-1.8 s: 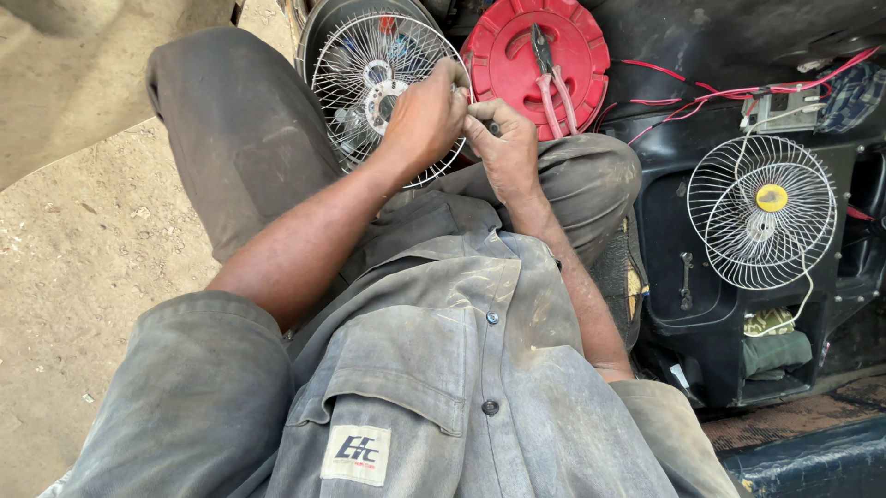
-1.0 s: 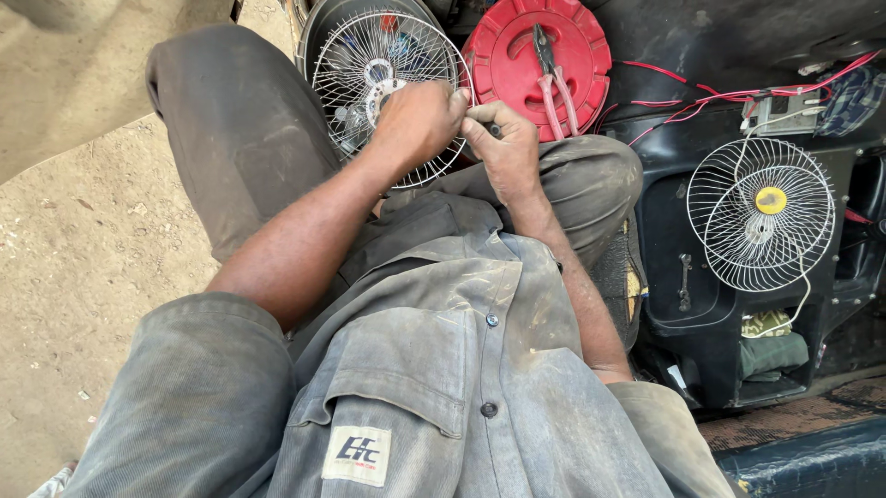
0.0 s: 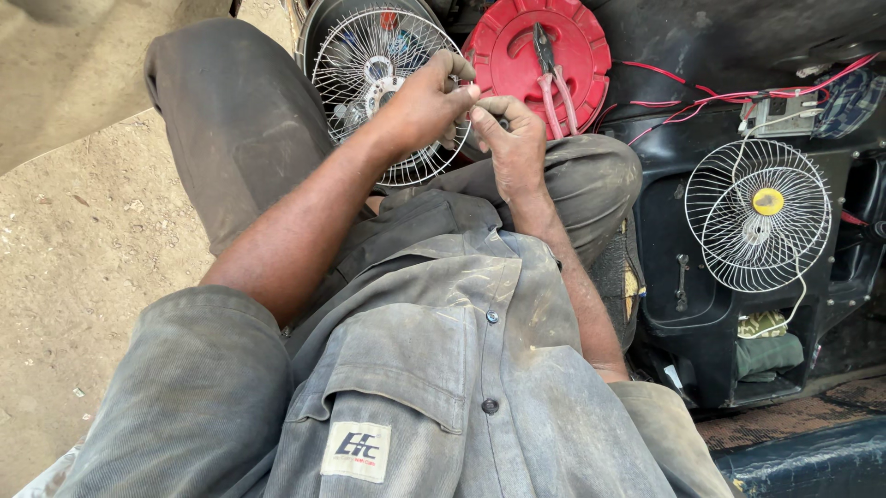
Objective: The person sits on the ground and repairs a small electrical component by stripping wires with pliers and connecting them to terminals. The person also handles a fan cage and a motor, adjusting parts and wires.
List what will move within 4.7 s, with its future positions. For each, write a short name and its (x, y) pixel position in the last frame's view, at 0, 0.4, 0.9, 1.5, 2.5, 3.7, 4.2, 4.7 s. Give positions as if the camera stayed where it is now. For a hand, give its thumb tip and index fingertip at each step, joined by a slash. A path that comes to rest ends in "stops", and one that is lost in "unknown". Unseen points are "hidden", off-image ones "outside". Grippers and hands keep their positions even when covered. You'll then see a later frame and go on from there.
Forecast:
left hand: (473, 88)/(468, 90) (468, 82)/(452, 107) (475, 84)/(464, 82) (475, 79)/(464, 74) (473, 91)/(460, 80) (479, 111)/(473, 93) (484, 114)/(473, 101) (479, 97)/(488, 80)
right hand: (475, 113)/(474, 108) (470, 118)/(468, 112) (477, 112)/(475, 105) (472, 118)/(469, 112) (475, 115)/(471, 110) (496, 103)/(492, 95) stops

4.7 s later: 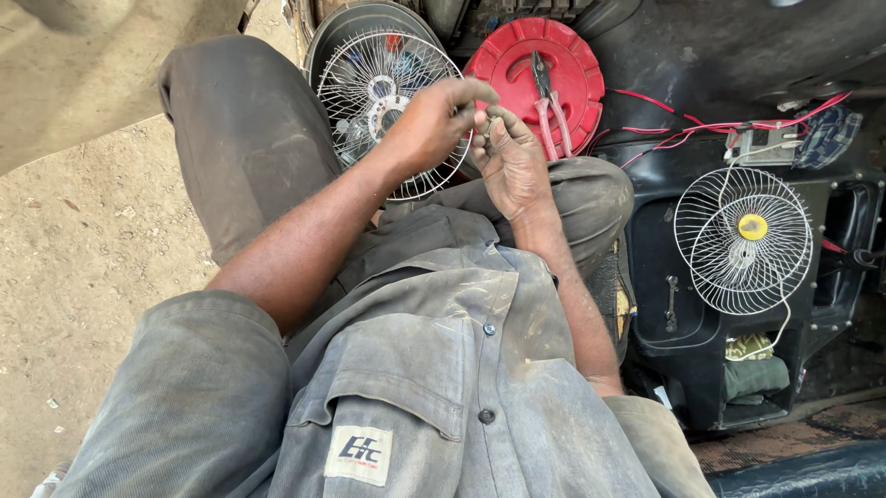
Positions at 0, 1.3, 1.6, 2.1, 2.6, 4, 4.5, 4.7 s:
left hand: (482, 114)/(491, 98) (479, 115)/(478, 109) (479, 116)/(478, 111) (478, 115)/(478, 111) (478, 109)/(476, 107) (473, 120)/(459, 126) (480, 136)/(466, 131) (482, 145)/(474, 128)
right hand: (500, 121)/(491, 110) (499, 123)/(482, 116) (494, 117)/(478, 122) (492, 119)/(476, 122) (492, 122)/(485, 112) (486, 126)/(477, 140) (493, 128)/(481, 142) (496, 128)/(489, 145)

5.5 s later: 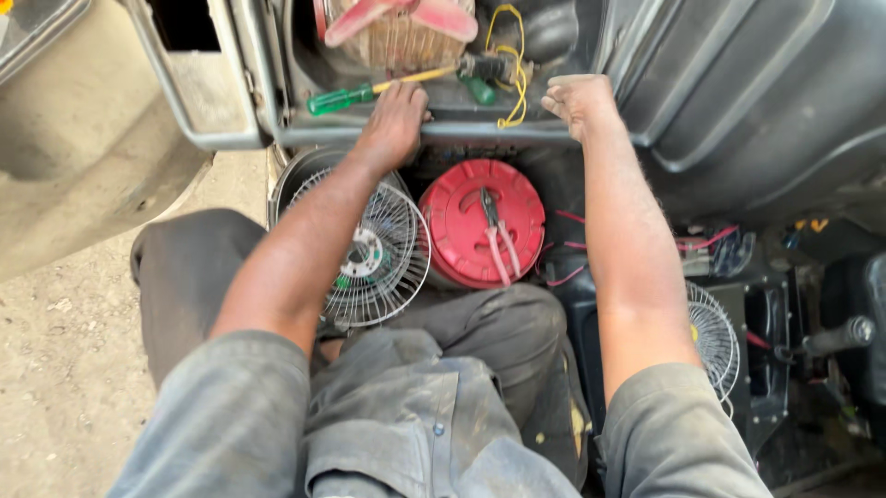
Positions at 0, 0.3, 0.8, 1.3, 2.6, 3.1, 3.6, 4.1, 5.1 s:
pink-handled pliers: (494, 231) (494, 231) (494, 231) (494, 231) (509, 255) (463, 310) (466, 320) stops
small metal bolt: hidden hidden hidden hidden (429, 186) (391, 276) (389, 292) (396, 311) hidden
left hand: (428, 115)/(423, 104) (427, 121)/(422, 110) (427, 120)/(422, 109) (421, 116)/(419, 105) (415, 185)/(414, 182) (379, 275)/(386, 263) (382, 295)/(389, 286) (382, 308)/(397, 302) (400, 311)/(389, 300)
right hand: (550, 88)/(548, 80) (543, 73)/(546, 69) (541, 73)/(542, 68) (549, 69)/(540, 65) (526, 306)/(515, 273) (479, 339)/(467, 314) (481, 341)/(470, 323) (487, 347)/(479, 332) (478, 341)/(460, 311)

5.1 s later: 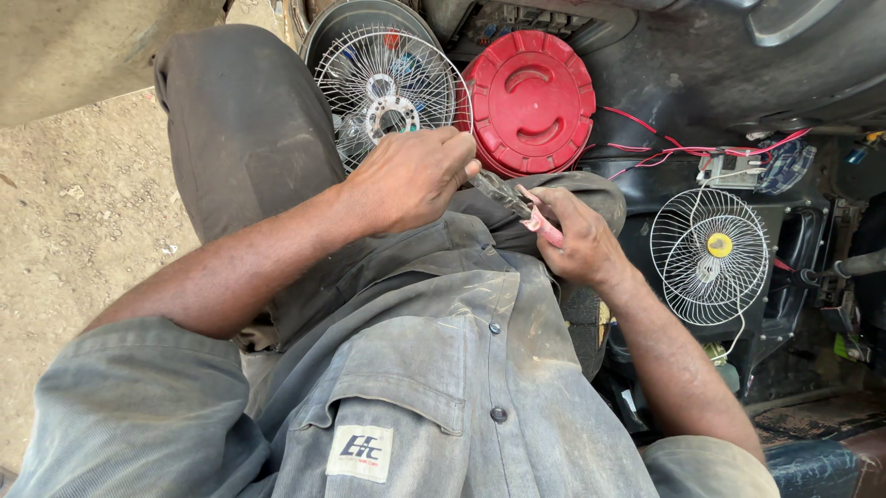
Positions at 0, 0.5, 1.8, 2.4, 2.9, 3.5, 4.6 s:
pink-handled pliers: (526, 208) (519, 204) (541, 204) (553, 226) (567, 237) (568, 252) (564, 255)
small metal bolt: hidden hidden (478, 164) (524, 189) (543, 220) (538, 246) (540, 232)
left hand: (475, 171)/(461, 159) (469, 158)/(450, 161) (468, 167)/(466, 156) (503, 187)/(508, 215) (525, 229)/(532, 232) (519, 265)/(516, 252) (503, 258)/(514, 222)
right hand: (541, 226)/(529, 189) (540, 221)/(534, 188) (569, 227)/(571, 211) (545, 237)/(549, 203) (553, 239)/(562, 219) (557, 250)/(565, 232) (563, 267)/(567, 240)

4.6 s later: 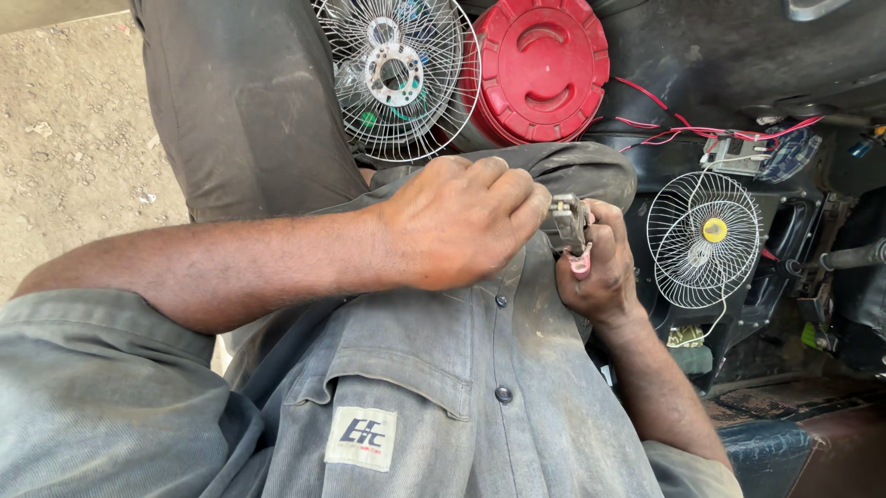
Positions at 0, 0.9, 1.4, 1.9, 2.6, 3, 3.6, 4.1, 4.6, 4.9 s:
pink-handled pliers: (573, 235) (649, 190) (601, 162) (572, 88) (555, 77) stops
motor with yellow wires: hidden hidden outside outside outside outside outside (572, 151) (557, 185) (560, 163)
left hand: (515, 234)/(531, 196) outside outside outside outside outside outside (528, 154)/(561, 122) (523, 187)/(567, 167) (496, 178)/(535, 135)
right hand: (570, 248)/(578, 220) (599, 232)/(608, 203) (572, 214)/(584, 183) (564, 119)/(571, 106) (599, 210)/(611, 199) (579, 225)/(585, 218) (609, 211)/(618, 203) (585, 191)/(610, 102) (547, 205)/(575, 149) (584, 170)/(583, 135)

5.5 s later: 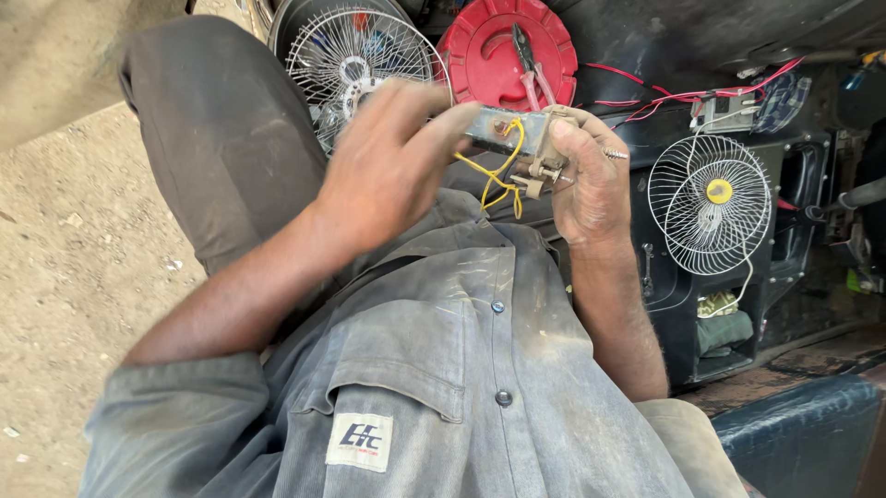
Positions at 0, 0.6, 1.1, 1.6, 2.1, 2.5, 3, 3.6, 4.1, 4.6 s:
motor with yellow wires: (515, 136) (484, 144) (502, 131) (499, 129) (498, 136) (496, 134) (494, 134) (492, 131) stops
left hand: (462, 153)/(463, 107) (481, 177)/(471, 127) (495, 187)/(476, 105) (498, 190)/(476, 108) (494, 189)/(476, 111) (491, 185)/(473, 109) (490, 187)/(471, 108) (489, 186)/(470, 107) stops
right hand: (566, 125)/(546, 114) (597, 128)/(575, 117) (554, 150)/(567, 128) (560, 149)/(573, 118) (563, 146)/(563, 125) (562, 152)/(567, 119) (555, 148)/(562, 120) (560, 143)/(562, 117) (553, 141)/(561, 114) (566, 140)/(564, 116)

